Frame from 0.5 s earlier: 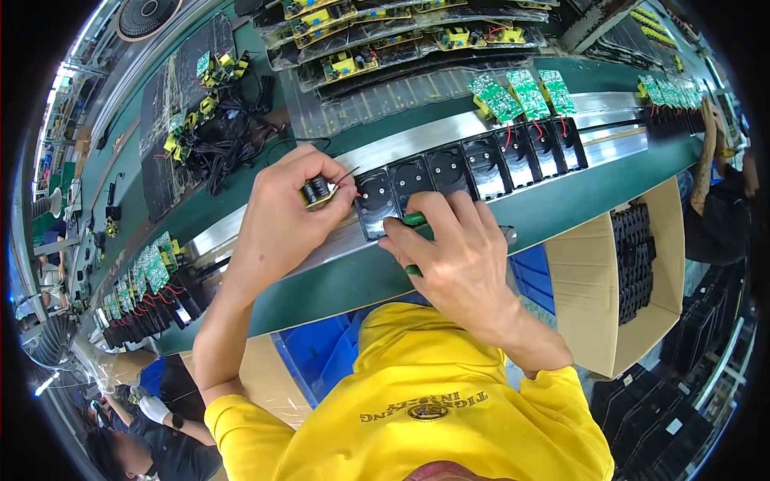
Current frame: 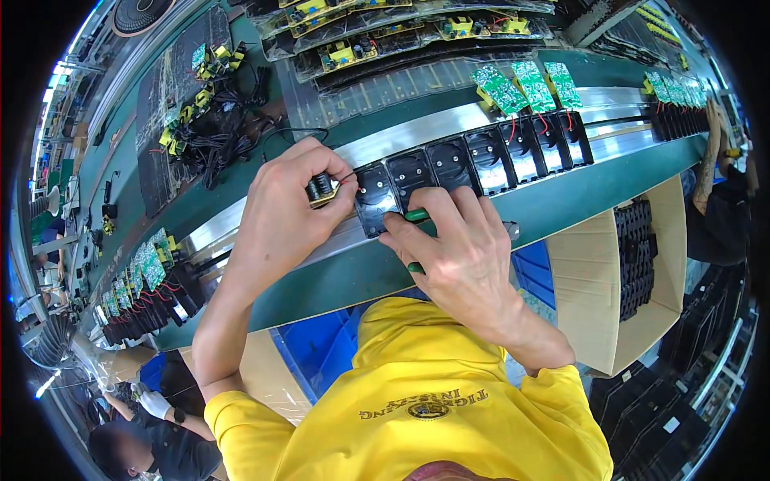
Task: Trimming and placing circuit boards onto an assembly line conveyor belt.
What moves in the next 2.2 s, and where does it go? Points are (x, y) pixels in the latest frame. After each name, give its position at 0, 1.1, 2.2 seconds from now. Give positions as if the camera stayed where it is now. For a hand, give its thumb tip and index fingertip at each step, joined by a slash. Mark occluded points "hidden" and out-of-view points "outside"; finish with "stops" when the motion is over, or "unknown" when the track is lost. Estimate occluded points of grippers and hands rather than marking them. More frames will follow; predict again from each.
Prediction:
green-handled hand tool: (416, 236) (430, 281) (372, 178)
left hand: (343, 190)/(341, 185) (342, 200)/(342, 192) (353, 194)/(357, 189)
right hand: (399, 232)/(398, 222) (380, 241)/(380, 205) (406, 91)/(362, 105)

